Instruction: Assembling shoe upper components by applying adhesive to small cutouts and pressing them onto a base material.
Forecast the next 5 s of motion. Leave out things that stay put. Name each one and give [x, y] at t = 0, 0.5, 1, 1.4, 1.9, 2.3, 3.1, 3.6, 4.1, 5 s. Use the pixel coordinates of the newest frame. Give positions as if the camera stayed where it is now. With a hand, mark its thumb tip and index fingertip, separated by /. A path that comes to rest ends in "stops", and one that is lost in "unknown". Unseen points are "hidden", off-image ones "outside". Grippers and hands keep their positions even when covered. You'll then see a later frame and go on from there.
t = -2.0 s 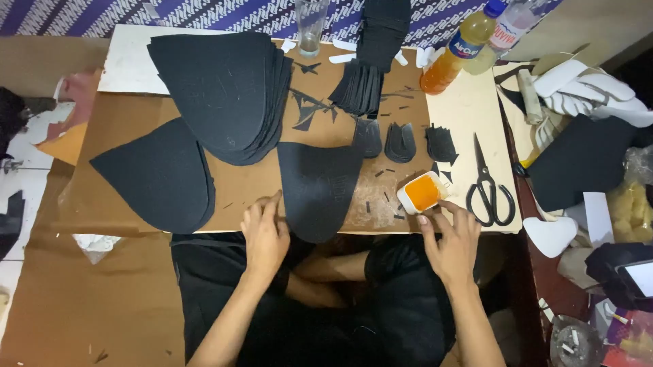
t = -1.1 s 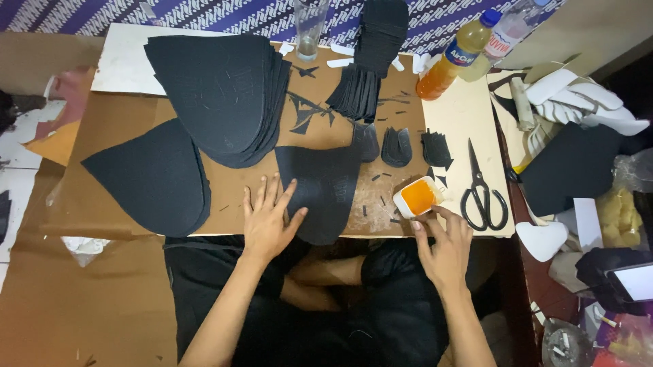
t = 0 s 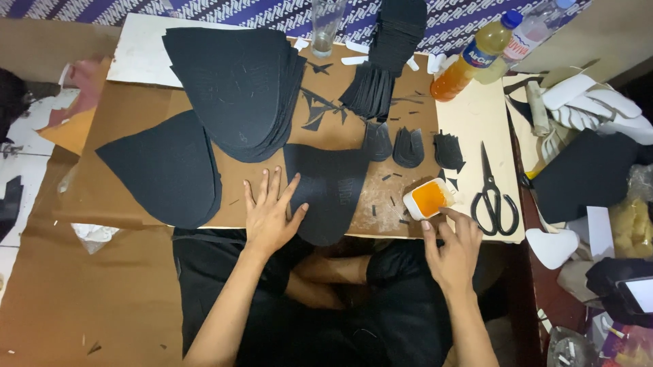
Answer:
right hand: [426, 223]/[434, 237] [336, 193]/[323, 182] [330, 191]/[320, 182] [327, 193]/[322, 185] [330, 203]/[321, 199] [334, 209]/[319, 205] [342, 208]/[329, 193] [335, 211]/[326, 191] [332, 213]/[322, 193] [405, 196]/[410, 182]

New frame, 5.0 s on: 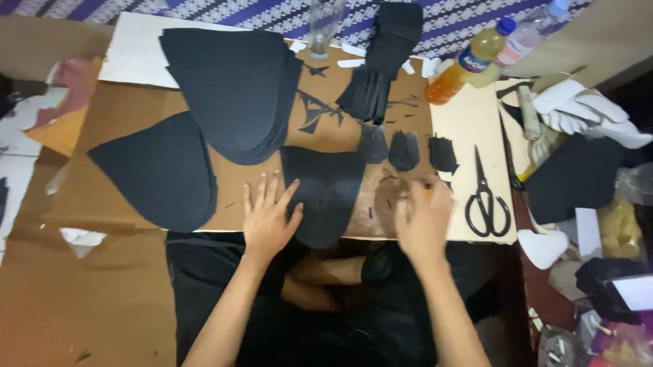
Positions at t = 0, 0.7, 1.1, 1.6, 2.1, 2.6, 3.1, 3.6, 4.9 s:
right hand: [401, 199]/[406, 185] [429, 206]/[430, 207] [423, 223]/[426, 225] [350, 215]/[346, 204] [334, 195]/[324, 180] [335, 222]/[326, 206] [321, 217]/[312, 200] [321, 207]/[314, 190] [340, 217]/[323, 200]

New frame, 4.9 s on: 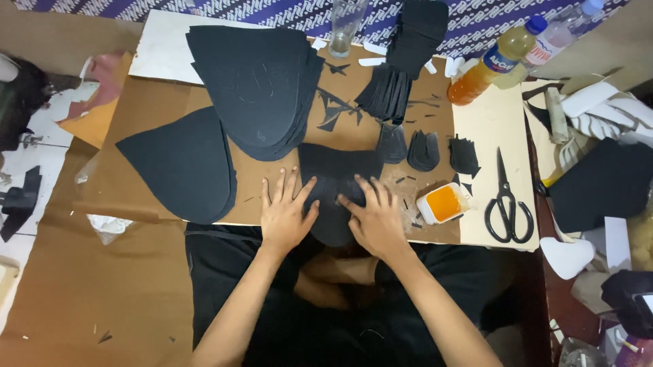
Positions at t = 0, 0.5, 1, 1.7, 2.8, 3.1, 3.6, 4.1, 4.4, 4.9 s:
black rounded shoe upper panel: [337, 192] [337, 192] [337, 192] [337, 192] [337, 192] [329, 192] [330, 191] [331, 196] [334, 204] [306, 175]
left hand: [317, 203]/[316, 178] [318, 203]/[316, 178] [318, 203]/[316, 178] [319, 201]/[316, 177] [315, 201]/[311, 176] [306, 199]/[303, 177] [313, 206]/[291, 184] [319, 208]/[312, 201] [317, 222]/[320, 198] [287, 202]/[284, 168]
right hand: [355, 215]/[339, 198] [348, 207]/[336, 187] [353, 220]/[348, 210] [467, 162]/[489, 142] [468, 163]/[490, 147] [469, 163]/[496, 144] [481, 157]/[516, 138] [401, 227]/[422, 199] [403, 235]/[423, 212] [396, 249]/[417, 225]

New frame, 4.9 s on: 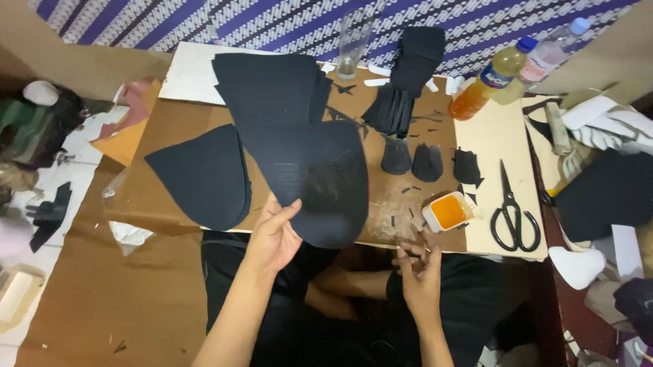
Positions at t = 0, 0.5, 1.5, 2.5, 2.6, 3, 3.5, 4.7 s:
black rounded shoe upper panel: [316, 179] [319, 177] [413, 209] [524, 137] stops
black rounded shoe upper panel: [268, 94] [268, 94] [268, 94] [268, 94] [268, 94] [268, 94] [271, 99] [351, 204]
left hand: [299, 203]/[297, 173] [301, 211]/[305, 175] [358, 222]/[364, 198] [311, 219]/[331, 241] [316, 220]/[335, 240] [303, 211]/[308, 214] [275, 138]/[249, 132] [332, 212]/[323, 198]
right hand: [402, 253]/[422, 230] [401, 259]/[421, 235] [451, 231]/[502, 209] [520, 167]/[570, 152] [498, 169]/[536, 146] [438, 205]/[450, 193] [427, 217]/[439, 217] [447, 232]/[449, 226]

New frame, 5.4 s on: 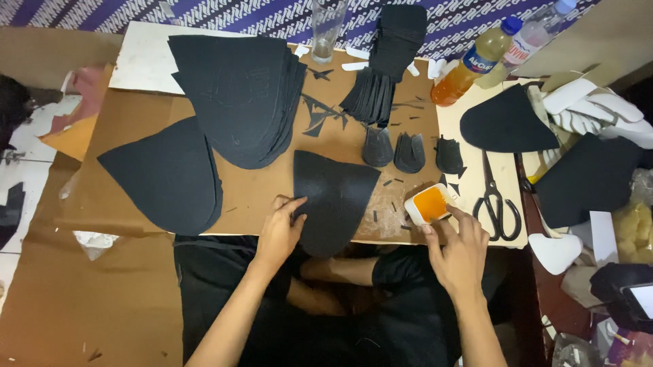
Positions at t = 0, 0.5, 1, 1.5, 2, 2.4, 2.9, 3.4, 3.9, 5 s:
right hand: [425, 225]/[434, 228] [339, 211]/[324, 196] [332, 203]/[322, 187] [330, 214]/[318, 205] [343, 227]/[324, 219] [348, 212]/[334, 194] [341, 224]/[333, 203] [330, 237]/[321, 216] [339, 218]/[329, 198] [348, 224]/[330, 215]

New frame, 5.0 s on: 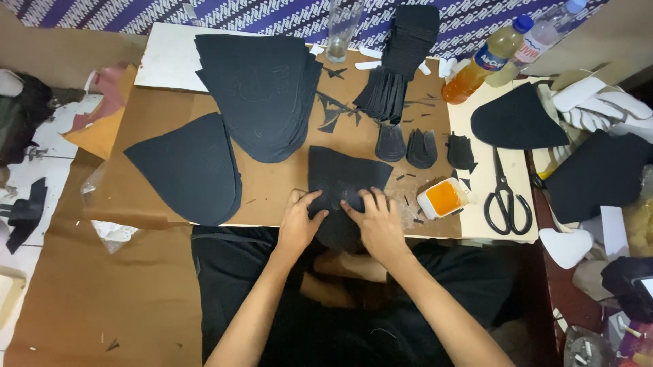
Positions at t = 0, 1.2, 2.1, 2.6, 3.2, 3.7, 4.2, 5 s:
right hand: [362, 216]/[345, 208] [355, 204]/[339, 191] [361, 203]/[343, 189] [352, 212]/[336, 201] [364, 206]/[350, 194] [355, 218]/[344, 209] [358, 219]/[340, 209] [364, 202]/[351, 189]

